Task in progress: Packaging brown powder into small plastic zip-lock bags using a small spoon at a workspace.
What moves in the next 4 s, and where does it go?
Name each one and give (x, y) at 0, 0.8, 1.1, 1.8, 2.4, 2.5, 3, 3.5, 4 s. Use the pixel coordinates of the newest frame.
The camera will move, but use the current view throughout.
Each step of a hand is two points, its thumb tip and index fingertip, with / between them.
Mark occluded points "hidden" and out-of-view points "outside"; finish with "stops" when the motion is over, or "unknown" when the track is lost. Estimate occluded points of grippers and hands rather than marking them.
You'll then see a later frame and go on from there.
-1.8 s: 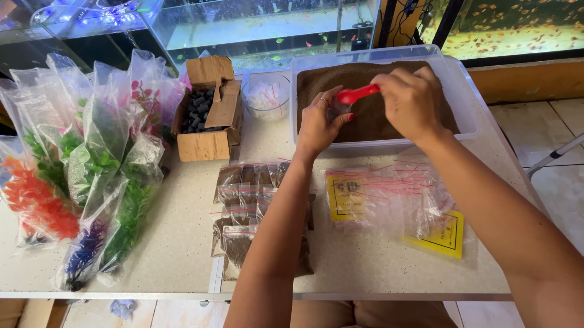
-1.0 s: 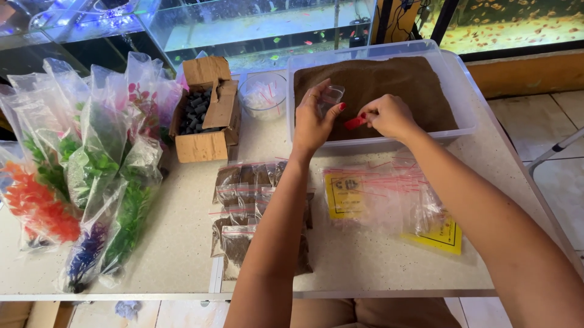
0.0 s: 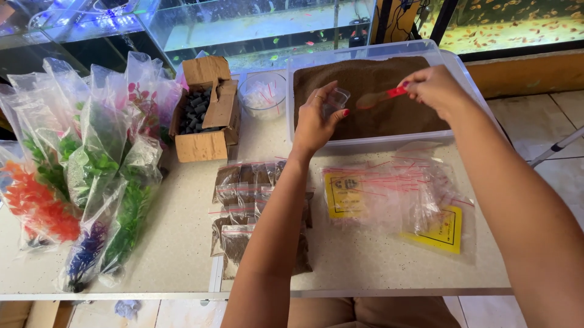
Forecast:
red plastic spoon: (383, 96) (349, 94) (348, 94) (366, 124) (376, 118) (379, 113) (377, 78) (344, 89) (378, 98)
right hand: (406, 87)/(402, 81) (363, 85)/(357, 89) (367, 84)/(360, 82) (379, 118)/(372, 114) (385, 113)/(381, 110) (392, 107)/(389, 103) (404, 71)/(393, 70) (358, 76)/(353, 77) (398, 94)/(394, 91)

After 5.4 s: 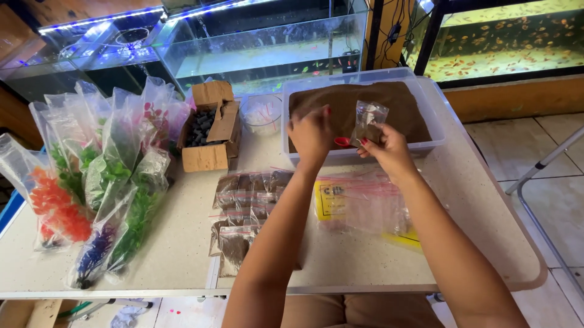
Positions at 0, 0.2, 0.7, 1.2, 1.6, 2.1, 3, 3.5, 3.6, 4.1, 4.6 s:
small zip-lock bag: (369, 124) (365, 110) (352, 114) (342, 139) (343, 167) (344, 178) (345, 184) (347, 186) (347, 184) (345, 182) (351, 174)
left hand: (328, 109)/(329, 110) (332, 110)/(329, 115) (343, 100)/(342, 103) (337, 128)/(334, 132) (336, 157)/(333, 160) (338, 167)/(337, 168) (348, 173)/(345, 174) (349, 173)/(345, 175) (349, 173)/(344, 175) (337, 168)/(335, 172) (364, 190)/(355, 178)
right hand: (362, 139)/(366, 125) (360, 124)/(364, 111) (354, 131)/(355, 103) (351, 136)/(351, 126) (357, 162)/(358, 158) (357, 169)/(358, 171) (351, 174)/(352, 174) (350, 173)/(355, 177) (351, 173)/(359, 176) (358, 169)/(364, 172) (367, 159)/(369, 161)

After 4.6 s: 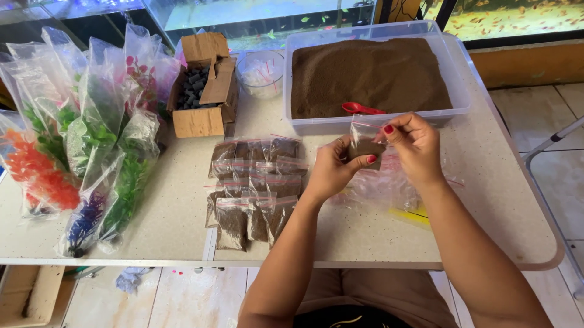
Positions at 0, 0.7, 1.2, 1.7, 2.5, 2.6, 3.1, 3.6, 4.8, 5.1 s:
small zip-lock bag: (367, 142) (362, 154) (369, 146) (305, 156) (228, 163) (230, 163) stops
small zip-lock bag: hidden hidden hidden hidden hidden hidden (369, 169) (368, 143) (336, 123) (346, 126)
left hand: (377, 160)/(368, 147) (358, 138)/(357, 139) (379, 154)/(374, 144) (309, 151)/(313, 141) (257, 165)/(236, 150) (259, 168)/(237, 150) (262, 154)/(238, 139) (349, 128)/(344, 143) (329, 122)/(324, 126) (336, 125)/(328, 121)
right hand: (384, 125)/(386, 128) (376, 134)/(383, 137) (393, 126)/(400, 129) (401, 116)/(399, 105) (393, 133)/(387, 130) (391, 143)/(385, 139) (377, 169)/(376, 156) (382, 140)/(382, 135) (386, 165)/(384, 159) (393, 129)/(388, 127)

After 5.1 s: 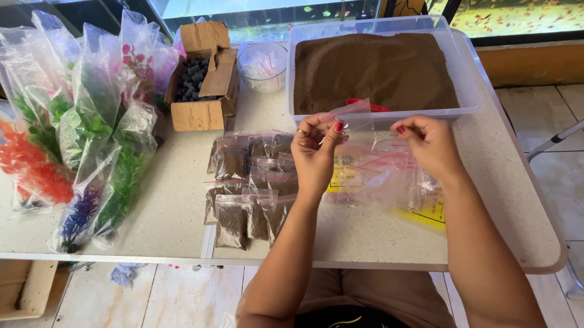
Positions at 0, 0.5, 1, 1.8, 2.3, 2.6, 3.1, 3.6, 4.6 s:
small zip-lock bag: (350, 124) (364, 129) (352, 135) (358, 105) (377, 123) (362, 133) (360, 129) (366, 127) (375, 150)
left hand: (341, 123)/(333, 119) (351, 127)/(347, 126) (350, 140)/(350, 137) (337, 126)/(335, 124) (374, 142)/(366, 139) (368, 144)/(365, 144) (356, 147)/(354, 149) (360, 147)/(359, 146) (387, 176)/(374, 122)
right hand: (398, 128)/(393, 126) (377, 146)/(376, 146) (396, 134)/(394, 135) (373, 148)/(368, 150) (362, 152)/(367, 144) (362, 151)/(366, 141) (385, 138)/(386, 130) (392, 137)/(383, 146) (383, 145)/(383, 145)

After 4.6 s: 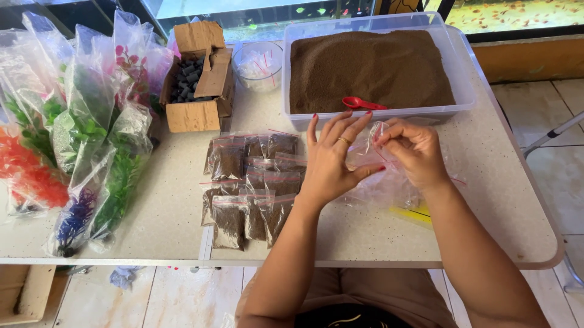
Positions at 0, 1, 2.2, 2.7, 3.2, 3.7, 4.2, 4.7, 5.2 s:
red plastic spoon: (362, 104) (362, 104) (362, 104) (362, 104) (362, 104) (369, 96) (373, 84) (404, 68) (397, 82)
small zip-lock bag: (370, 146) (366, 129) (374, 140) (342, 131) (325, 72) (333, 59) (320, 62) (322, 61) (331, 63)
left hand: (383, 171)/(369, 117) (382, 163)/(342, 97) (381, 165)/(367, 121) (367, 140)/(336, 109) (349, 76)/(314, 51) (352, 66)/(328, 43) (338, 62)/(312, 45) (340, 63)/(314, 45) (349, 70)/(327, 43)
right hand: (379, 140)/(379, 140) (391, 128)/(383, 133) (382, 136)/(375, 144) (405, 112)/(399, 116) (398, 101)/(395, 98) (381, 107)/(382, 104) (391, 88)/(389, 86) (423, 69)/(417, 66) (416, 80)/(409, 76)

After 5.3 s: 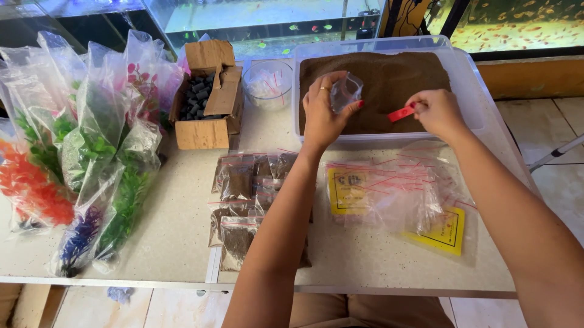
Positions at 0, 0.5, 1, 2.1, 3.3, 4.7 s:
red plastic spoon: (401, 114) (392, 118) (410, 83) (385, 78) (394, 106) (371, 80)
left hand: (363, 104)/(344, 75) (368, 111)/(353, 81) (368, 112)/(352, 83) (369, 108)/(352, 84) (364, 102)/(345, 78) (363, 104)/(345, 80)
right hand: (415, 107)/(406, 105) (403, 108)/(399, 106) (433, 74)/(429, 70) (402, 65)/(394, 67) (402, 100)/(399, 95) (390, 67)/(384, 68)

